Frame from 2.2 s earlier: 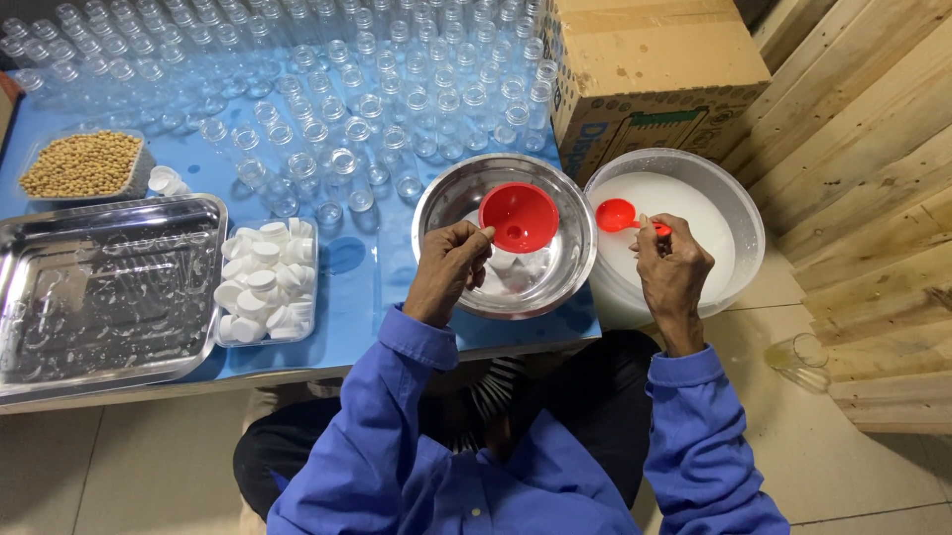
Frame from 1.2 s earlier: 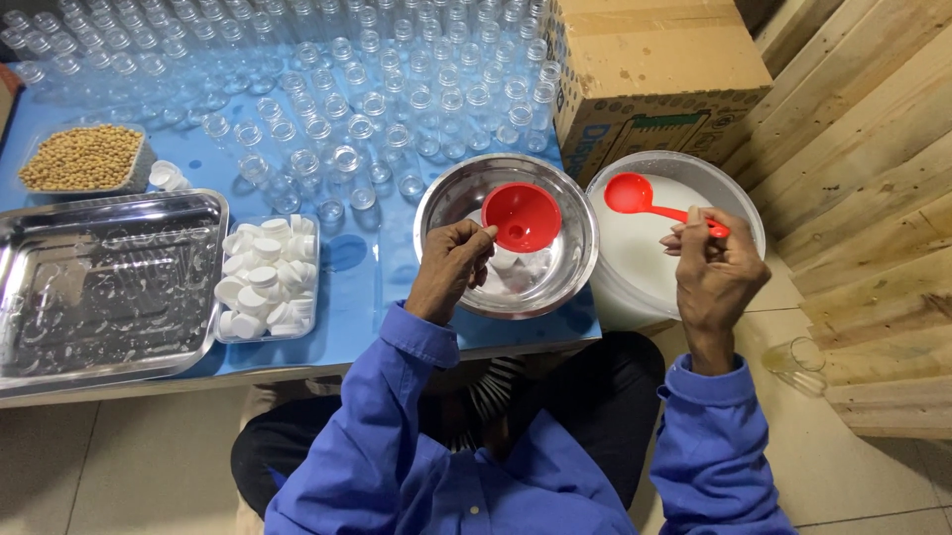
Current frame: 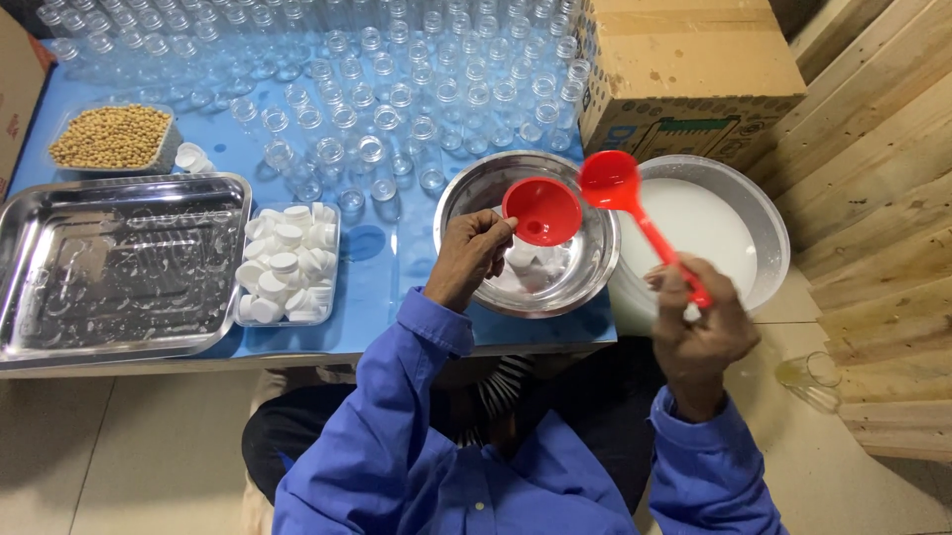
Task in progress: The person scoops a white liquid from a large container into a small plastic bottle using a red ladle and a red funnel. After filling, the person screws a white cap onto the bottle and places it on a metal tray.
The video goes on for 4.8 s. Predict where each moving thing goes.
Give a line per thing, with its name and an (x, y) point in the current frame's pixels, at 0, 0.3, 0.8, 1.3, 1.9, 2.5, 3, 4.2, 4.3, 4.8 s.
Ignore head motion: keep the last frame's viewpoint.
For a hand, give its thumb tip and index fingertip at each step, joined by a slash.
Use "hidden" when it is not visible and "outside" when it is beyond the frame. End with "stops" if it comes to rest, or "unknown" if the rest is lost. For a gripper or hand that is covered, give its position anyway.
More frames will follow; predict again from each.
red ladle: (638, 217) (669, 239) (658, 244) (668, 244) (654, 210) (563, 239) (669, 227) (659, 246) (661, 247) (677, 222)
right hand: (671, 267)/(676, 258) (703, 252)/(701, 250) (675, 254)/(678, 252) (700, 253)/(698, 250) (721, 234)/(713, 228) (564, 289)/(565, 278) (707, 253)/(708, 250) (679, 250)/(683, 252) (687, 248)/(688, 251) (738, 233)/(733, 230)

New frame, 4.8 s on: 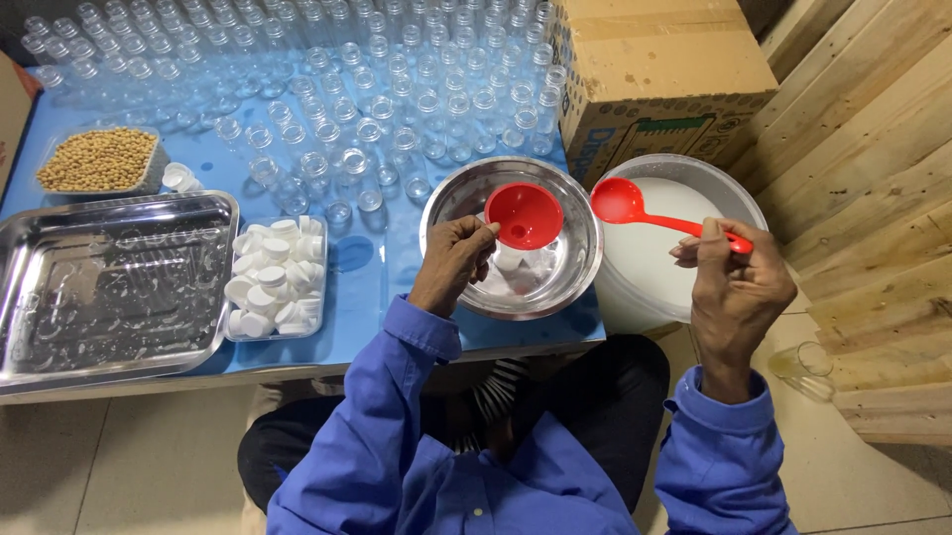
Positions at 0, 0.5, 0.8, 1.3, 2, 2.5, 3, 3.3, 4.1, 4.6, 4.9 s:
red ladle: (654, 220) (563, 217) (555, 238) (663, 218) (640, 234) (655, 226) (649, 202) (582, 212) (651, 212) (633, 234) (632, 233)
right hand: (712, 228)/(709, 225) (582, 254)/(589, 240) (567, 279)/(562, 265) (692, 226)/(697, 225) (654, 230)/(659, 234) (691, 222)/(687, 227) (710, 201)/(703, 205) (609, 241)/(622, 225) (677, 232)/(685, 226) (641, 237)/(651, 238) (641, 235)/(652, 236)

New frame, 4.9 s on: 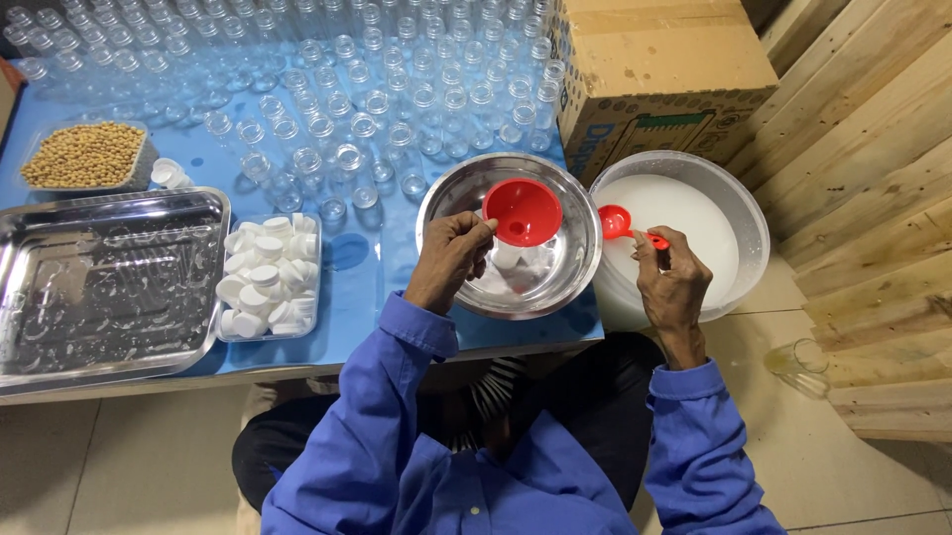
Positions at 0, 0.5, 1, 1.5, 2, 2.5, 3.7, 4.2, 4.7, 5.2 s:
red ladle: (629, 230) (650, 222) (618, 202) (547, 240) (644, 212) (632, 229) (547, 234) (618, 209) (635, 224) (632, 226)
right hand: (638, 233)/(649, 234) (678, 224)/(682, 227) (675, 218)/(676, 209) (555, 287)/(552, 267) (662, 225)/(676, 221) (639, 231)/(649, 230) (557, 287)/(556, 267) (640, 246)/(657, 235) (639, 228)/(653, 225) (638, 228)/(649, 227)

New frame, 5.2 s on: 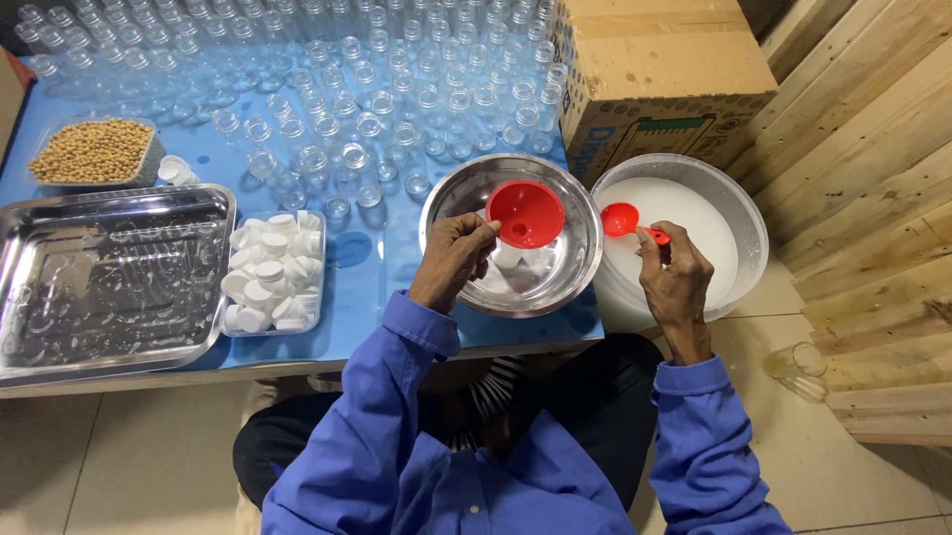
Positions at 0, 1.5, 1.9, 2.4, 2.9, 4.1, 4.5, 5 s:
red ladle: (634, 227) (658, 208) (607, 203) (548, 238) (652, 207) (631, 225) stops
right hand: (640, 229)/(650, 228) (698, 208)/(698, 211) (639, 225)/(654, 214) (562, 285)/(558, 272) (675, 220)/(687, 214) (634, 227)/(647, 225) (653, 221)/(665, 222) (642, 225)/(654, 225)

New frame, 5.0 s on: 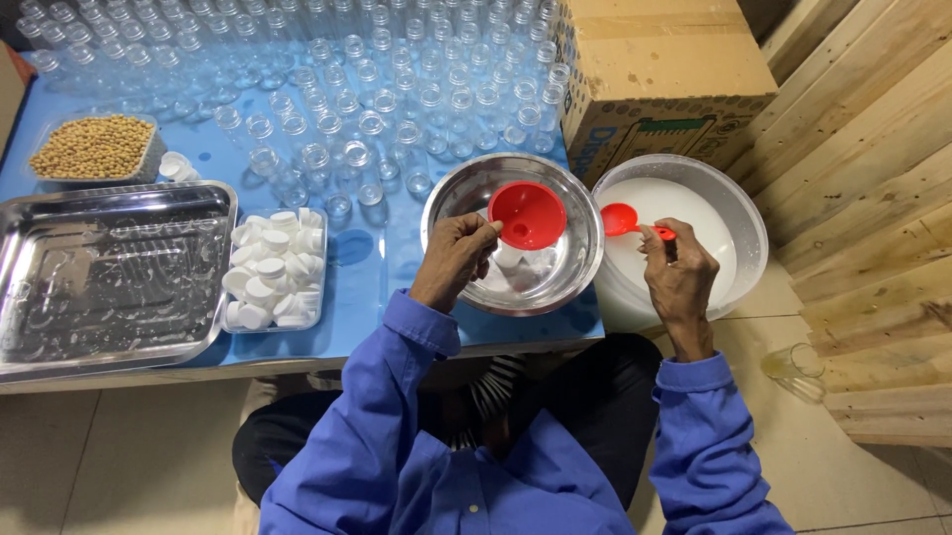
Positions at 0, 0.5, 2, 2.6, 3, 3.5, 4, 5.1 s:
red ladle: (635, 226) (657, 206) (555, 238) stops
right hand: (644, 225)/(655, 225) (699, 207)/(701, 209) (564, 290)/(564, 269) (576, 288)/(582, 267) (574, 287)/(579, 264) (567, 288)/(572, 262) (562, 287)/(567, 265) (603, 268)/(611, 249)

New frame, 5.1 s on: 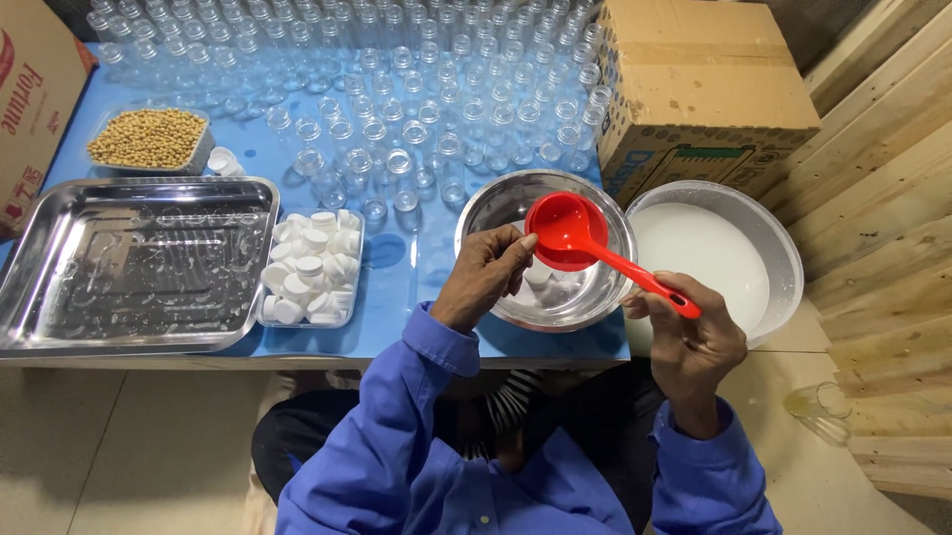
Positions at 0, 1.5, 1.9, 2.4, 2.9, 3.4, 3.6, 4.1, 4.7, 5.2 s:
red funnel: (559, 241) (542, 293) stops
red ladle: (605, 256) (621, 278) (599, 293) (596, 305) (589, 301) stops
left hand: (535, 237)/(531, 265) (514, 284)/(498, 308) (523, 278)/(511, 300) (534, 282)/(520, 301) (531, 281)/(515, 301) (537, 284)/(516, 302) (537, 289)/(512, 306) (474, 288)/(464, 299) (322, 249)/(316, 216) (337, 254)/(326, 211)
right hand: (650, 294)/(659, 275) (723, 271)/(699, 277) (675, 276)/(655, 289) (660, 283)/(647, 294) (639, 286)/(647, 278) (638, 285)/(654, 280) (640, 286)/(658, 283) (647, 328)/(644, 307) (376, 260)/(379, 250) (347, 248)/(350, 229)

